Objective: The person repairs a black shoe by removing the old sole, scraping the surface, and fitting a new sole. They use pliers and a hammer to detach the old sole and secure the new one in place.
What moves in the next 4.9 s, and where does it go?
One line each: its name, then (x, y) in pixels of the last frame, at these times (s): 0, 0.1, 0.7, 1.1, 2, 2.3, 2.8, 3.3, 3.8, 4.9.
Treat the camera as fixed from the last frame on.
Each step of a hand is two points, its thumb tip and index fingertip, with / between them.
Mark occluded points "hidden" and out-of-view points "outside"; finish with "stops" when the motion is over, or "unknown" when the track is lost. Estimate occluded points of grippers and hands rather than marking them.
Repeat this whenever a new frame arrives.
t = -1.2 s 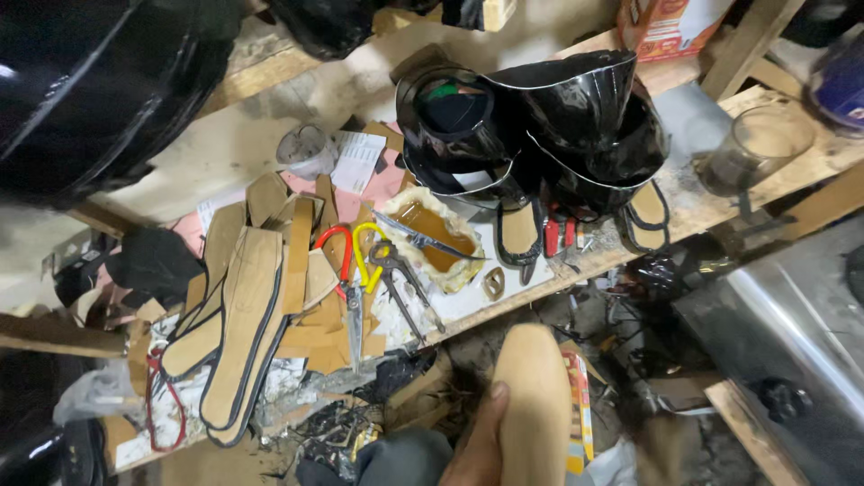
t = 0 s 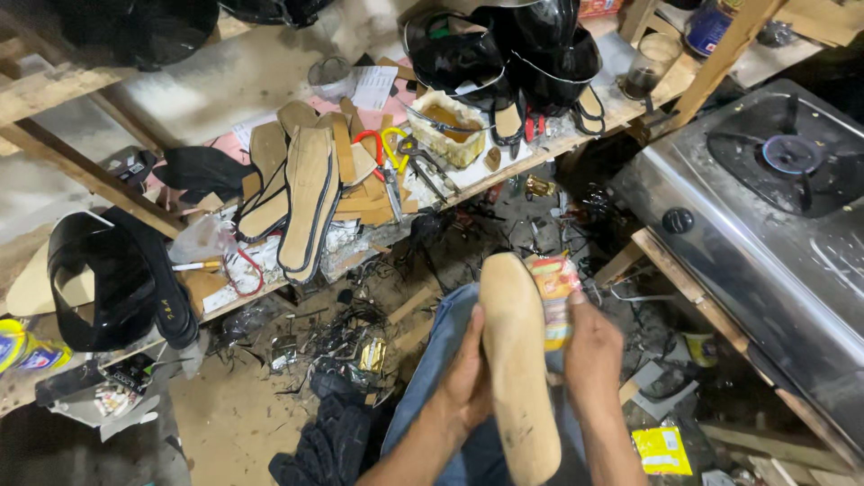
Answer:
wooden shoe last with insole: (518, 364) (515, 376) (589, 355) (561, 360) (606, 357) (742, 330) (839, 151) (807, 139) (537, 327) (535, 370)
red and yellow packet: (553, 297) (589, 280) hidden hidden (552, 251) stops
thin pink strip: hidden hidden (574, 273) (548, 296) (393, 388) (360, 408) hidden hidden hidden hidden
left hand: (476, 307)/(533, 311) (470, 324)/(532, 325) (553, 351)/(558, 324) (540, 356)/(534, 348) (351, 317)/(346, 301) (354, 332)/(358, 327) (401, 335)/(404, 328) (390, 340)/(392, 334) (520, 324)/(536, 318) (471, 375)/(471, 316)
right hand: (583, 294)/(559, 305) (613, 282)/(580, 289) (610, 374)/(577, 356) (588, 381)/(551, 365) (640, 386)/(593, 350) (727, 361)/(740, 333) (814, 127)/(808, 134) (776, 135)/(773, 140) (581, 365)/(577, 315) (586, 365)/(591, 338)

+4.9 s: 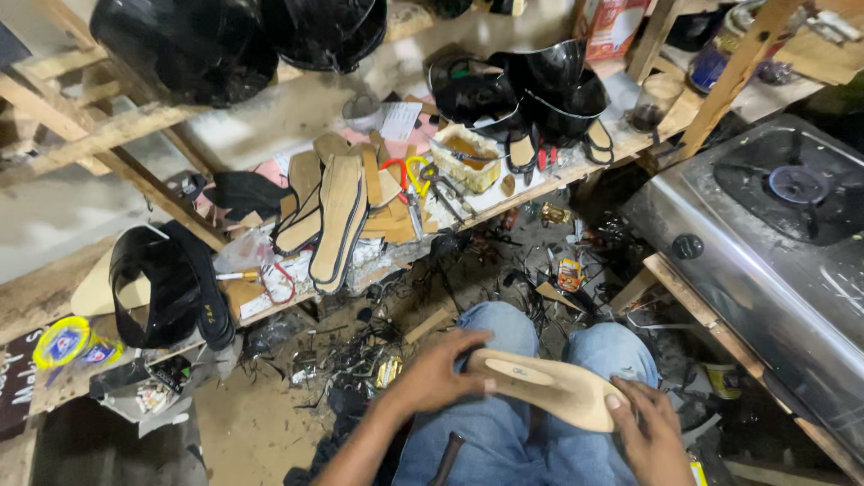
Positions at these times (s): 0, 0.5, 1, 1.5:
glossy black shoe upper: (153, 286) (153, 286) (134, 285) (118, 283)
left hand: (488, 388)/(489, 331) (408, 200)/(403, 182) (172, 310)/(110, 295) (152, 333)/(121, 340)
right hand: (601, 383)/(606, 357) (595, 343)/(603, 325) (595, 343)/(602, 334) (595, 337)/(604, 321)

